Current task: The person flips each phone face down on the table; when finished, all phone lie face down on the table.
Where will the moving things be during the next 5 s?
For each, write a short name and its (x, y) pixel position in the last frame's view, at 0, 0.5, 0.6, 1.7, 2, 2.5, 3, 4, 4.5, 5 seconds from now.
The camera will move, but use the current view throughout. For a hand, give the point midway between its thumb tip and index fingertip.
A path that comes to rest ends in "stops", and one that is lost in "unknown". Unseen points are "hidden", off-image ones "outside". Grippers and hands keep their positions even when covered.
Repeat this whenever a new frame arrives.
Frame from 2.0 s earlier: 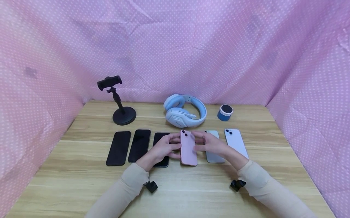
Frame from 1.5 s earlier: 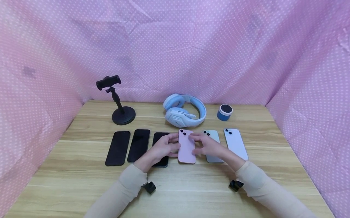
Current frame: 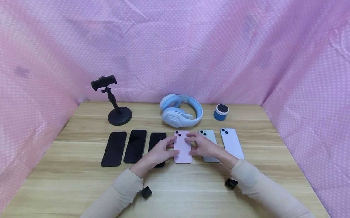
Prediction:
left hand: (177, 145) (173, 143) (171, 141) (155, 141) (157, 142) (157, 143) (155, 145) (157, 139) (158, 137) (159, 135)
right hand: (185, 147) (187, 140) (186, 138) (164, 139) (162, 143) unknown

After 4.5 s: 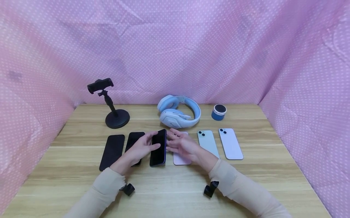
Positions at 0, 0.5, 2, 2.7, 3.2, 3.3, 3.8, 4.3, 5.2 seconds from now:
left hand: (157, 138) (157, 137) (156, 135) (152, 135) (149, 136) (148, 138) (145, 142) (145, 144) (146, 147)
right hand: (168, 136) (164, 138) (158, 138) (156, 139) (154, 139) (154, 140) (154, 146) stops

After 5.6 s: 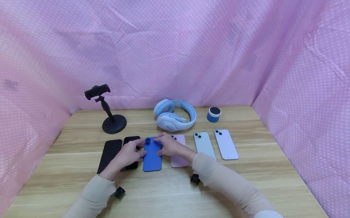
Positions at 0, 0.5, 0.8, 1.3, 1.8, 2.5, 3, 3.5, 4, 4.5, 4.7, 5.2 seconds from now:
left hand: (143, 147) (131, 143) (131, 147) (126, 150) (123, 151) (124, 150) (124, 150) (124, 148) (125, 145) (126, 146) stops
right hand: (152, 147) (138, 144) (133, 146) (132, 149) (135, 150) (133, 148) (132, 148) (133, 146) (135, 142) (136, 139) stops

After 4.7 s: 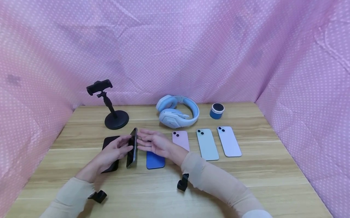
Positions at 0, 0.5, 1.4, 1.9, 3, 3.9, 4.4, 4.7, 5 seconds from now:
teal phone: (132, 148) (133, 148) (133, 147) (132, 149) (131, 151) (128, 153) stops
left hand: (129, 142) (130, 141) (130, 139) (129, 141) (121, 144) (118, 147) (116, 147) stops
right hand: (138, 135) (139, 134) (135, 135) (132, 139) (129, 146) (130, 150) (130, 150) (129, 150) (128, 145)

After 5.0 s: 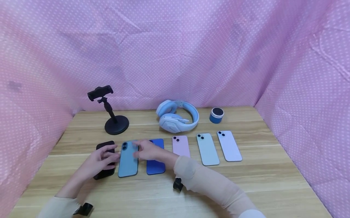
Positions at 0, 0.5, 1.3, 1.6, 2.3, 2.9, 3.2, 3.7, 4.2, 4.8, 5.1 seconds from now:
black phone: (104, 160) (104, 160) (104, 158) (104, 159) (104, 158) (103, 158) (103, 158) (106, 156) (106, 155) stops
left hand: (114, 151) (95, 141) (93, 147) (94, 149) (93, 149) (94, 149) (94, 149) (96, 147) (99, 147) (102, 147) (103, 146)
right hand: (129, 149) (120, 136) (109, 151) (110, 150) (111, 149) (112, 148) (112, 148) (115, 148) (114, 144) stops

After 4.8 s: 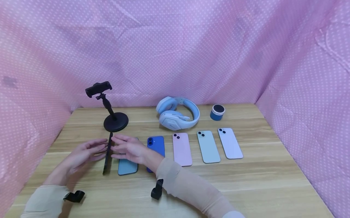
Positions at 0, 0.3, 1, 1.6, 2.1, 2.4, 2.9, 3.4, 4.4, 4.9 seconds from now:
black phone: (108, 154) (108, 153) (105, 153) (104, 153) (102, 153) (99, 153) (97, 154) stops
left hand: (101, 145) (102, 144) (100, 142) (98, 142) (95, 143) (91, 143) (87, 146) (87, 148) stops
right hand: (110, 141) (111, 142) (108, 142) (106, 146) (103, 151) (102, 153) (97, 155) stops

